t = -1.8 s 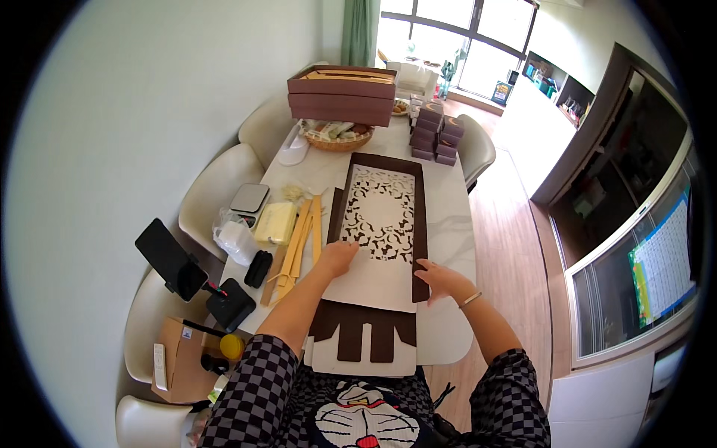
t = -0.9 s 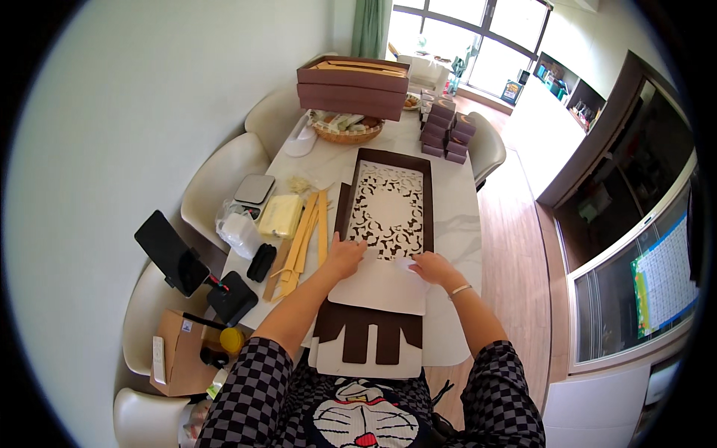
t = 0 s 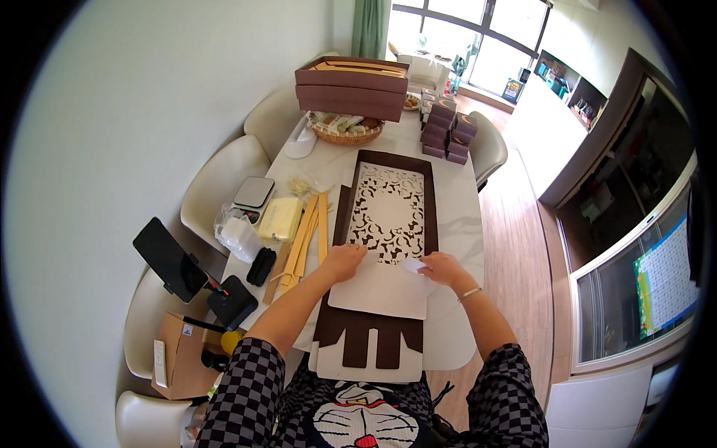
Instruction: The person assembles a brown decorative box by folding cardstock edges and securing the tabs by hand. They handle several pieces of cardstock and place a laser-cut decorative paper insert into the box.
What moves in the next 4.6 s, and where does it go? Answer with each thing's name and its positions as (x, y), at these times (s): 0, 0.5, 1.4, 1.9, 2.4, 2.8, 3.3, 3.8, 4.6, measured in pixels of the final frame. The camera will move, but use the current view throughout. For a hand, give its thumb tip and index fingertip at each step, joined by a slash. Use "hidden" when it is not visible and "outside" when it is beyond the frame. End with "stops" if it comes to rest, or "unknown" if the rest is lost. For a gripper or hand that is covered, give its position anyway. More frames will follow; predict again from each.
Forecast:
left hand: (353, 263)/(359, 254) (368, 269)/(370, 248) (375, 266)/(400, 255) (385, 269)/(399, 258) (401, 270)/(410, 259) (393, 268)/(391, 266) (393, 267)/(397, 264) (395, 269)/(393, 265) (400, 268)/(393, 267)
right hand: (420, 272)/(426, 267) (408, 270)/(414, 262) (405, 269)/(411, 262) (435, 274)/(426, 268) (428, 279)/(425, 269) (423, 279)/(419, 266) (422, 279)/(421, 267) (421, 277)/(421, 268) (432, 285)/(424, 279)

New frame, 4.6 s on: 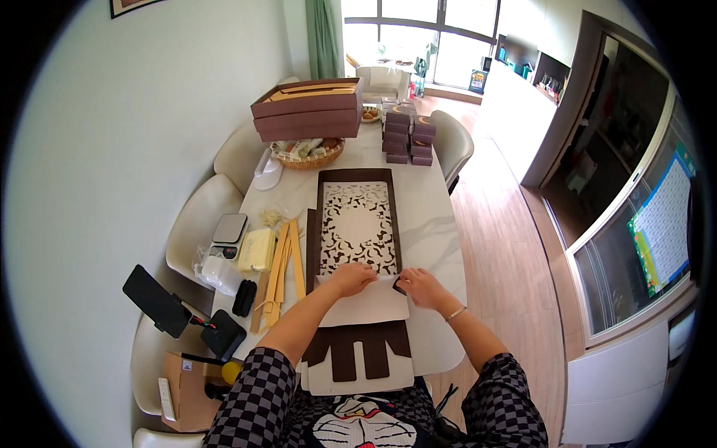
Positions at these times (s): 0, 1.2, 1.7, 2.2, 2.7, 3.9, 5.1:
brown cardstock box with white laser-cut panel: (356, 231) (358, 230) (357, 230) (359, 228) (356, 229) (375, 222) (375, 220)
left hand: (375, 279)/(369, 279) (377, 282)/(371, 283) (373, 280)/(373, 279) (325, 254)/(329, 247) (318, 286)/(320, 272) (349, 277)/(357, 270) (357, 262)/(344, 247)
right hand: (410, 291)/(401, 286) (398, 287)/(394, 279) (394, 286)/(394, 282) (396, 284)/(397, 280) (397, 284)/(398, 279) (432, 272)/(431, 266) (424, 254)/(428, 245)

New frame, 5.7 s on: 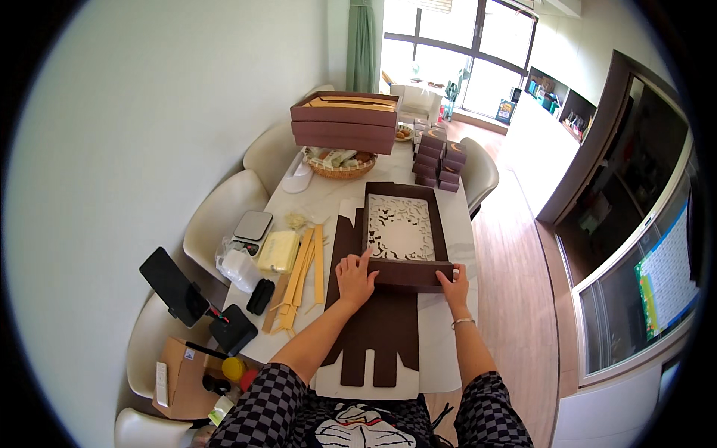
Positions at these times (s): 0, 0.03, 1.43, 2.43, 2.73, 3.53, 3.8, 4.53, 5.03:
brown cardstock box with white laser-cut panel: (401, 236) (399, 237) (399, 234) (397, 236) (402, 242) (397, 285) (399, 285) (394, 282) (391, 281)
left hand: (375, 271)/(366, 249) (375, 272)/(368, 250) (401, 290)/(394, 265) (381, 293)/(367, 272) (385, 303)/(370, 284) (382, 357)/(372, 329) (385, 357)/(373, 333) (384, 353)/(377, 330) (386, 351)/(382, 320)
right hand: (437, 273)/(452, 262) (436, 273)/(451, 261) (405, 269)/(418, 265) (390, 292)/(390, 266) (433, 306)/(424, 284) (404, 354)/(406, 331) (375, 335)/(381, 330) (375, 335)/(378, 332) (389, 331)/(393, 328)

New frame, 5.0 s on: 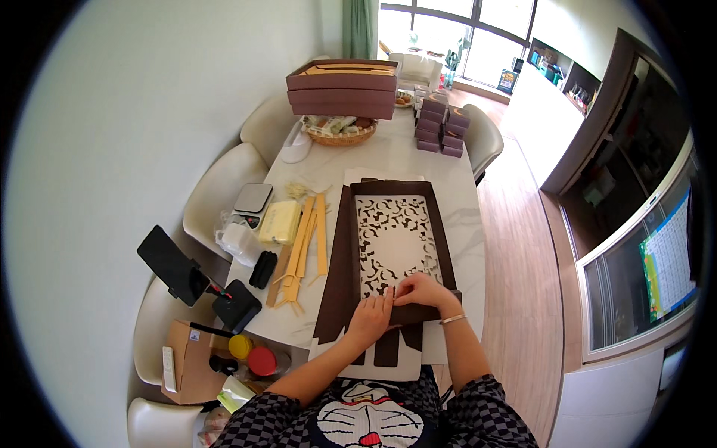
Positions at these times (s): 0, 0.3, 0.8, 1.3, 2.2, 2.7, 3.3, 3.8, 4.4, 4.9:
brown cardstock box with white laser-cut panel: (398, 249) (391, 245) (389, 244) (388, 242) (387, 241) (385, 241) (385, 240) (384, 239) (388, 245) (389, 245)
left hand: (393, 321)/(389, 289) (397, 322)/(393, 294) (406, 319)/(395, 297) (403, 317)/(392, 295) (385, 318)/(388, 296) (381, 318)/(386, 295) (372, 318)/(370, 292) (366, 316)/(359, 290) (361, 319)/(340, 283) (360, 316)/(359, 298)
right hand: (396, 301)/(401, 297) (411, 303)/(412, 298) (415, 299)/(416, 295) (419, 292)/(417, 289) (406, 298)/(402, 296) (397, 298)/(403, 295) (395, 296)/(396, 296) (357, 293)/(357, 291) (353, 295)/(350, 299) (359, 295)/(360, 300)

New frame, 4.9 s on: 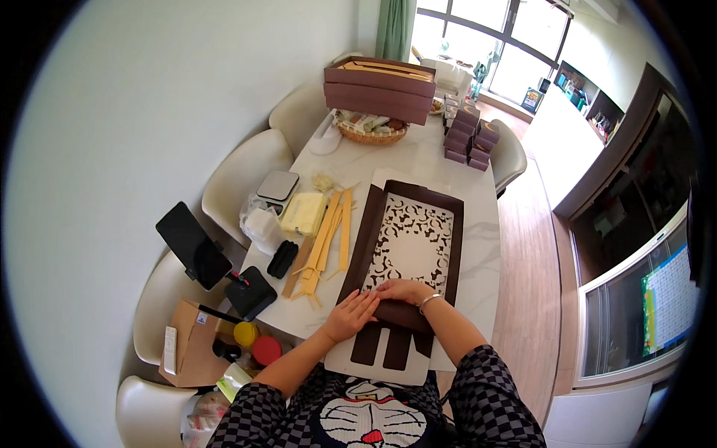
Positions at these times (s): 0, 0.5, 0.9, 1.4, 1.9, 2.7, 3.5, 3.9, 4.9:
left hand: (376, 317)/(378, 299) (381, 320)/(385, 299) (380, 320)/(386, 297) (373, 312)/(379, 286) (375, 310)/(381, 285) (408, 320)/(410, 291) (419, 318)/(419, 298) (404, 322)/(401, 300) (419, 300)/(423, 305)
right hand: (375, 295)/(375, 301) (380, 294)/(385, 302) (437, 327)/(440, 305) (433, 325)/(433, 296) (427, 310)/(428, 294) (427, 298)/(426, 297) (431, 316)/(432, 307) (427, 313)/(427, 308) (422, 314)/(431, 299)

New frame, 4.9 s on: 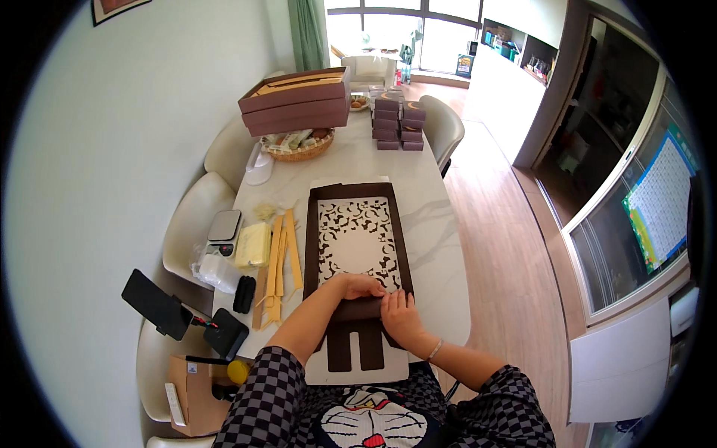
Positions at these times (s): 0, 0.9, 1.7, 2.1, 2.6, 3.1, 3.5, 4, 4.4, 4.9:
left hand: (383, 296)/(389, 299) (374, 299)/(374, 299) (371, 309)/(374, 311) (370, 309)/(373, 311) (367, 311)/(374, 313) (368, 314)/(367, 312) (367, 313)/(366, 309) (364, 287)/(361, 295) (345, 304)/(344, 305) (359, 317)/(357, 299)
right hand: (388, 309)/(392, 293) (383, 317)/(377, 295) (373, 320)/(380, 296) (373, 321)/(380, 296) (373, 320)/(380, 297) (376, 321)/(371, 300) (379, 323)/(369, 305) (379, 317)/(370, 299) (375, 321)/(372, 297) (368, 323)/(373, 297)

